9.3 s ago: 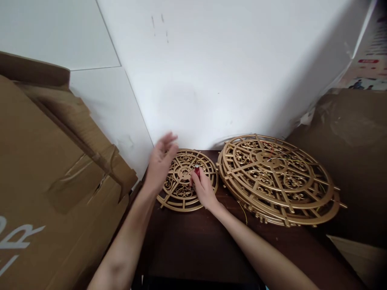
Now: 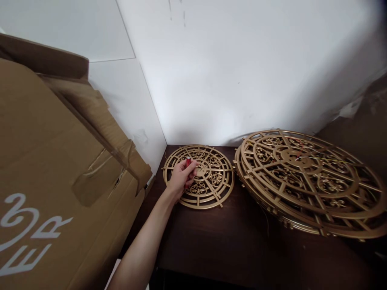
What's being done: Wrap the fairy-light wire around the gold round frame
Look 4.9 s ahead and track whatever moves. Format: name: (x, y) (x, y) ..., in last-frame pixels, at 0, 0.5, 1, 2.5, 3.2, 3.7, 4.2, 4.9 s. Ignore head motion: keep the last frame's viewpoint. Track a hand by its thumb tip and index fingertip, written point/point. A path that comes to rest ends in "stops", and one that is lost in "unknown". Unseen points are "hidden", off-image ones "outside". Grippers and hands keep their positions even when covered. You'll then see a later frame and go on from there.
small red tool: (188, 164) (185, 163) (180, 163) (188, 148) (184, 151) (180, 153) (189, 153) (190, 153)
left hand: (198, 163)/(198, 166) (196, 161)/(195, 162) (191, 160)/(190, 160) (198, 146)/(196, 148) (193, 148)/(190, 147) (184, 142)/(184, 144) (198, 149)/(197, 150) (198, 149)/(196, 150)

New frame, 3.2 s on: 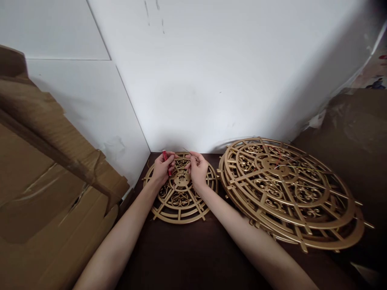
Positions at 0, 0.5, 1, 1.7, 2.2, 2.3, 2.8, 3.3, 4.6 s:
small red tool: (167, 160) (163, 162) (172, 162) (173, 162) (169, 162) (169, 163) (171, 163) (166, 163) (177, 162)
left hand: (177, 156)/(174, 155) (168, 150)/(168, 152) (182, 158)/(182, 158) (182, 158)/(181, 158) (175, 154)/(176, 153) (175, 154)/(176, 153) (180, 158)/(181, 157) (172, 152)/(172, 154) (180, 155)/(180, 154)
right hand: (191, 156)/(190, 153) (191, 154)/(191, 155) (187, 156)/(187, 158) (184, 160)/(183, 160) (185, 158)/(184, 160) (184, 158)/(183, 160) (183, 160)/(182, 160) (185, 159)/(183, 160) (186, 157)/(185, 157)

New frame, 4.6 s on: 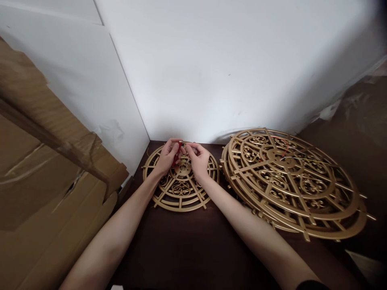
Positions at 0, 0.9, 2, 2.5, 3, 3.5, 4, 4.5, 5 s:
small red tool: (178, 151) (181, 153) (170, 150) (165, 150) (166, 151) (166, 150) (166, 151) stops
thin gold wire: (184, 143) (187, 144) (180, 142) (175, 148) (170, 159) (172, 146) (168, 161) stops
left hand: (181, 143)/(181, 142) (184, 147)/(188, 142) (171, 139)/(171, 137) (167, 138)/(167, 139) (170, 139)/(169, 143) stops
right hand: (188, 146)/(186, 146) (190, 145)/(189, 147) (188, 146)/(184, 146) (179, 153)/(176, 164) (169, 163)/(167, 168) (176, 147)/(168, 148) (166, 165)/(167, 172) (169, 166)/(170, 173) (169, 164)/(170, 171)

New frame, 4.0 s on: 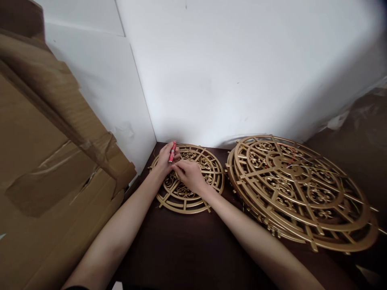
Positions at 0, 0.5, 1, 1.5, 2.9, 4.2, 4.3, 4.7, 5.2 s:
right hand: (173, 166)/(173, 173) (175, 167)/(175, 174) (175, 165)/(176, 172) (175, 166)/(177, 171) (175, 166)/(178, 172) (174, 166)/(177, 170) (174, 167)/(177, 170) (173, 166)/(176, 165) (174, 167)/(178, 173)

